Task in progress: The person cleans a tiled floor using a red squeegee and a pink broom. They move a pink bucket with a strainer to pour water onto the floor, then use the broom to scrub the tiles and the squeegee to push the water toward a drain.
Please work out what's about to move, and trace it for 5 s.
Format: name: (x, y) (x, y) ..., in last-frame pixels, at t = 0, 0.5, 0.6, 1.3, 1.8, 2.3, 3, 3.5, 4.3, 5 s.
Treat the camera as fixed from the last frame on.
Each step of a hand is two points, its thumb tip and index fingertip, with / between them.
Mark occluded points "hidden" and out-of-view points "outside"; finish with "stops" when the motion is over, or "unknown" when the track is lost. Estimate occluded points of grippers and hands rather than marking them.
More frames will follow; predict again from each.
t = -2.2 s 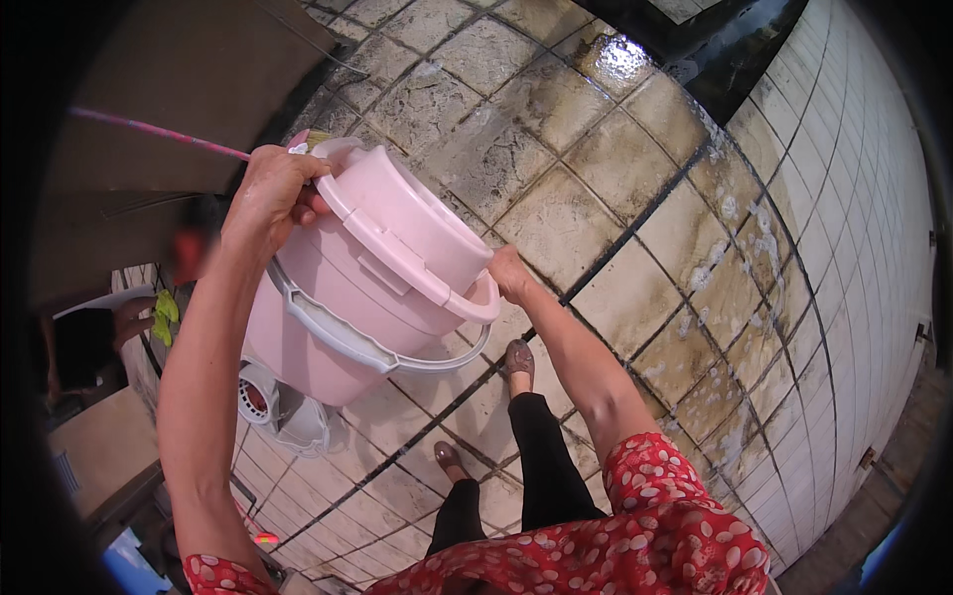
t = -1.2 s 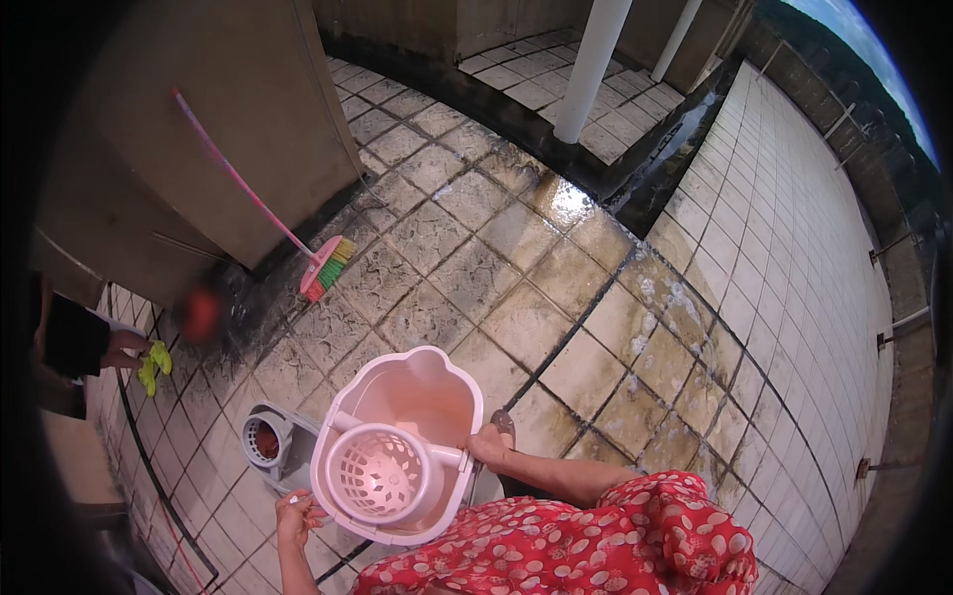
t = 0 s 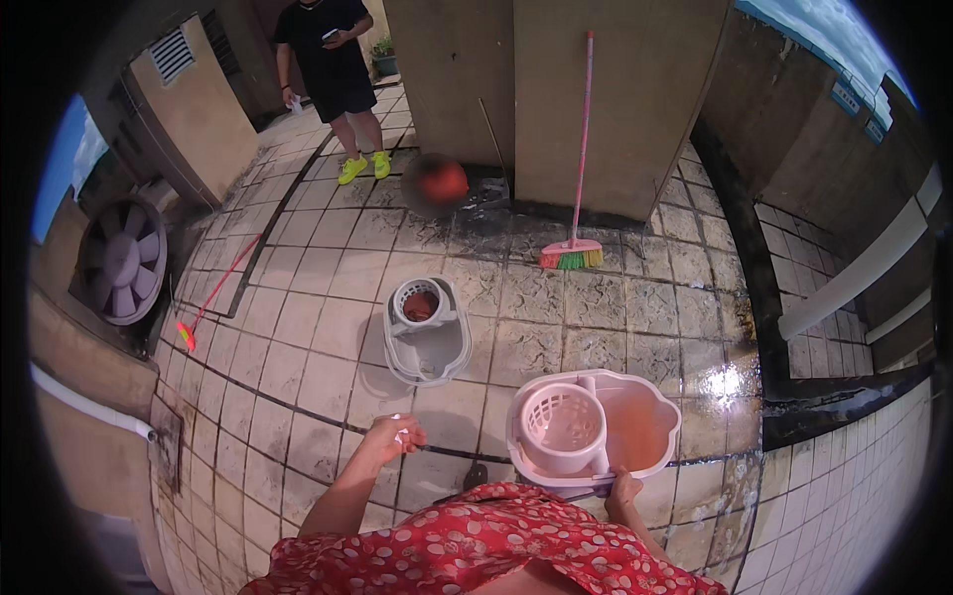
pink mop bucket with strainer: (593, 431) (603, 440) (598, 439) (588, 423) (601, 419) (605, 415) (622, 391) (554, 276) (479, 239) (485, 239)
crumpled white tissue: (401, 436) (341, 372) (324, 351) (193, 94) (409, 319) hidden hidden hidden hidden hidden
left hand: (411, 418)/(414, 420) (414, 492)/(417, 493) (419, 502)/(422, 501) (167, 59)/(205, 62) (434, 327)/(417, 340) (432, 434)/(421, 445) (441, 441)/(431, 453) (431, 331)/(425, 342) (441, 290)/(448, 297) (447, 223)/(450, 229)
right hand: (615, 465)/(609, 471) (622, 453)/(614, 460) (622, 450)/(614, 457) (623, 446)/(614, 451) (630, 446)/(621, 450) (639, 447)/(631, 452) (649, 422)/(644, 425) (591, 307)/(586, 314) (504, 263)/(505, 262) (579, 165)/(578, 161)

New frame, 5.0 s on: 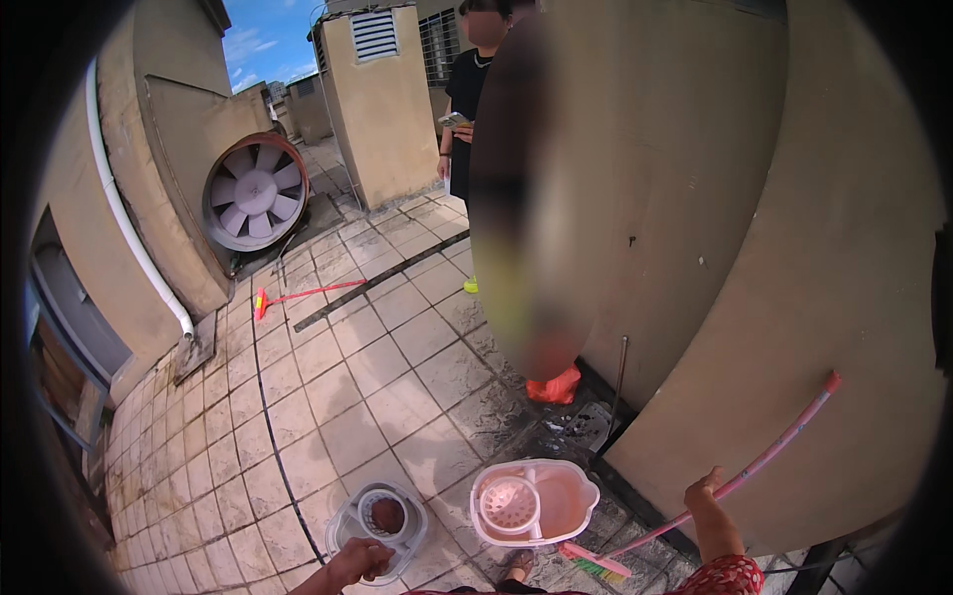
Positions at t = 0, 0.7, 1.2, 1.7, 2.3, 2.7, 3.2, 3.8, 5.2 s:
pink broom with multicolored bristles: (697, 510) (689, 593) (658, 593) outside outside outside outside outside hidden
left hand: (390, 553)/(384, 563) outside outside outside outside outside outside outside unknown
right hand: (689, 504)/(695, 494) (680, 576)/(682, 569) (669, 568)/(669, 561) (642, 594)/(645, 586) outside outside (262, 558)/(262, 555) (255, 577)/(245, 575) outside

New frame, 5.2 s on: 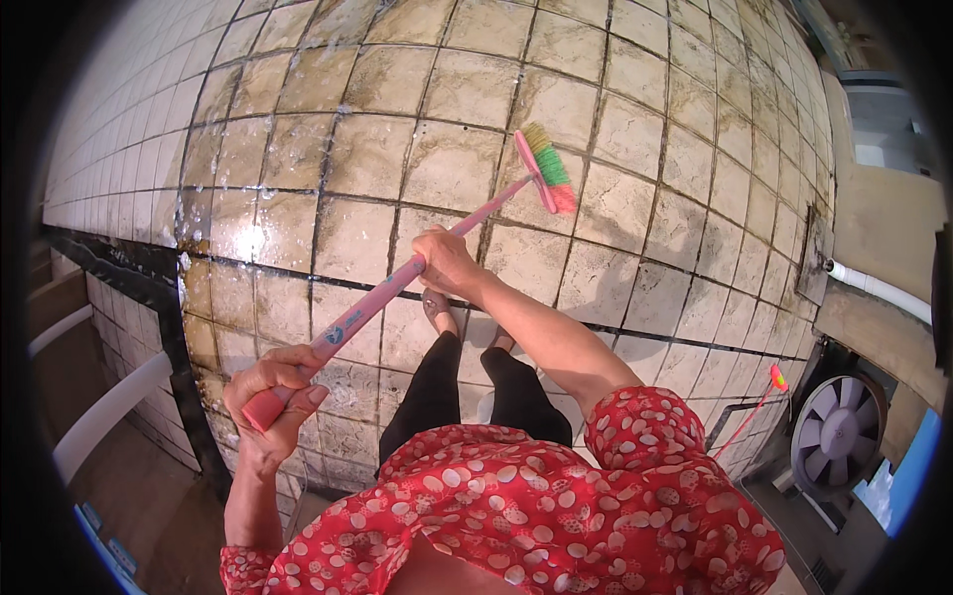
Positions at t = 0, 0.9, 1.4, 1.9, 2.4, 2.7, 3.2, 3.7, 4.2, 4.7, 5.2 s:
pink broom with multicolored bristles: (435, 250) (528, 80) outside outside outside outside outside hidden outside hidden hidden
left hand: (334, 388)/(315, 385) (461, 114)/(446, 105) unknown
right hand: (419, 264)/(429, 262) (516, 123)/(524, 119) outside outside outside outside outside outside outside outside outside

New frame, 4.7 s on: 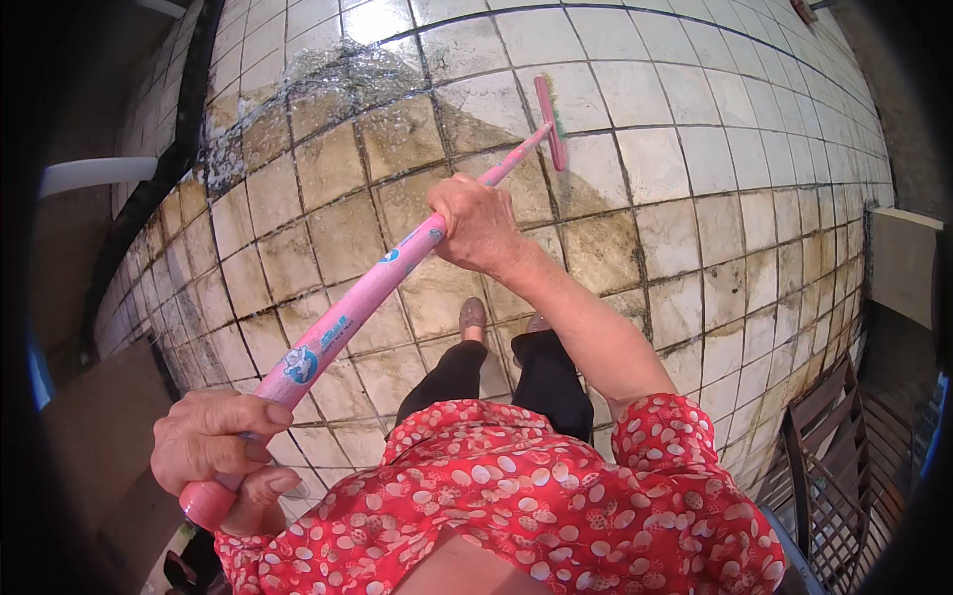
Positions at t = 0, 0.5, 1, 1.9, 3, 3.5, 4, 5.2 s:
pink broom with multicolored bristles: (462, 208) (533, 102) outside outside outside outside (168, 13) (166, 34)
left hand: (316, 488)/(273, 471) (510, 102)/(496, 87) outside unknown
right hand: (427, 229)/(441, 222) (509, 146)/(520, 144) (457, 18)/(473, 7) outside outside (204, 6)/(206, 0) (185, 33)/(189, 28) (197, 41)/(193, 43)

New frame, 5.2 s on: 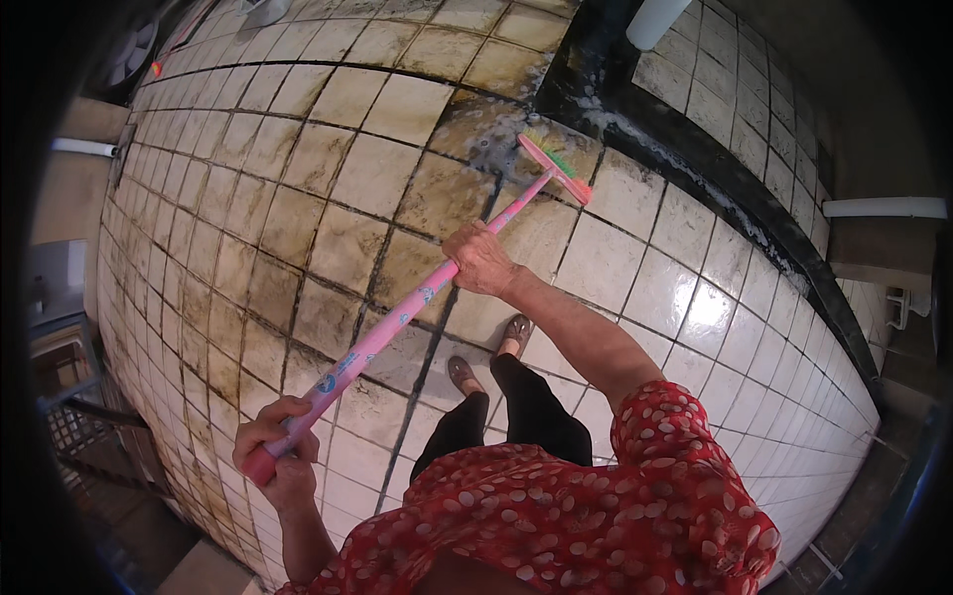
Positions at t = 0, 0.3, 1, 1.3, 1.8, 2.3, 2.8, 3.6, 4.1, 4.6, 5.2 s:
pink broom with multicolored bristles: (469, 253) (322, 413) (490, 198) (421, 345) (590, 183) (561, 276) (389, 416) (467, 135) (395, 137) (463, 140) (513, 59)
left hand: (296, 467)/(282, 435) (223, 569)/(228, 567) (420, 366)/(419, 364) (364, 550)/(363, 549) (527, 327)/(518, 320) (426, 427)/(424, 424) outside (367, 288)/(361, 289) (333, 255)/(334, 265) (322, 253)/(325, 263) (458, 120)/(455, 125)
right hand: (455, 270)/(457, 263) (323, 438)/(323, 434) (490, 227)/(488, 221) (420, 383)/(422, 377) (577, 211)/(582, 207) (550, 298)/(552, 292) (399, 441)/(397, 440) (464, 166)/(467, 160) (394, 172)/(392, 168) (452, 166)/(453, 159) (520, 85)/(525, 81)

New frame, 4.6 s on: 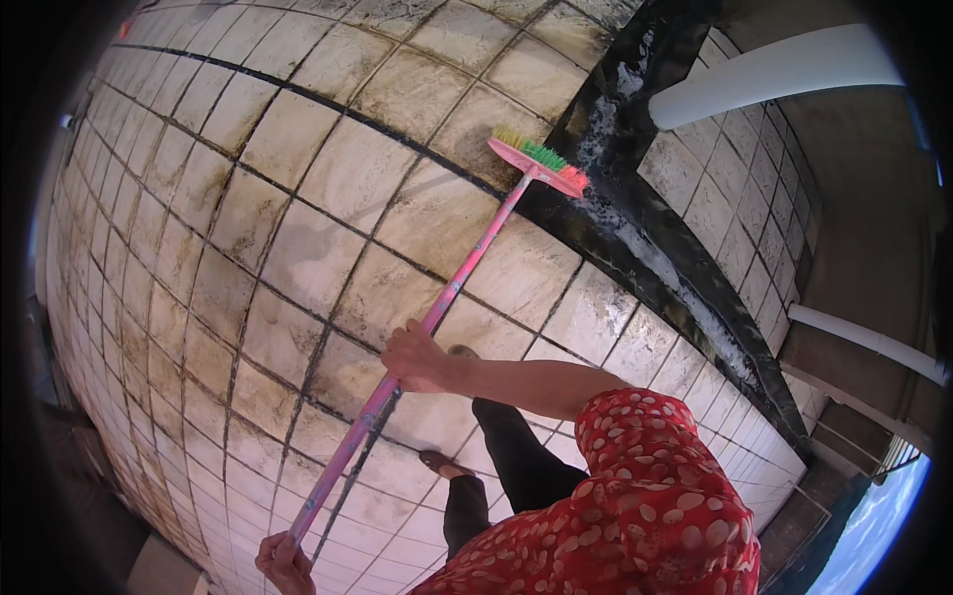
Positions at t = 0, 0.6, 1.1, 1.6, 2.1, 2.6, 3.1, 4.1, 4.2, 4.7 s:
pink broom with multicolored bristles: (414, 348) (507, 247) (368, 455) (306, 559) (245, 580) (191, 561) (165, 493) (137, 482) (136, 482) (101, 442)
left hand: (286, 540)/(289, 543) (410, 415)/(405, 407) (338, 585)/(340, 583) outside outside outside (174, 536)/(175, 537) (146, 521)/(148, 522) (147, 522)/(148, 524) unknown
right hand: (399, 369)/(400, 364) (506, 240)/(515, 239) (392, 427)/(395, 425) (332, 547)/(327, 547) (266, 565)/(262, 565) (208, 565)/(207, 565) (192, 474)/(189, 473) (158, 467)/(156, 466) (155, 471)/(153, 470) (113, 451)/(112, 448)

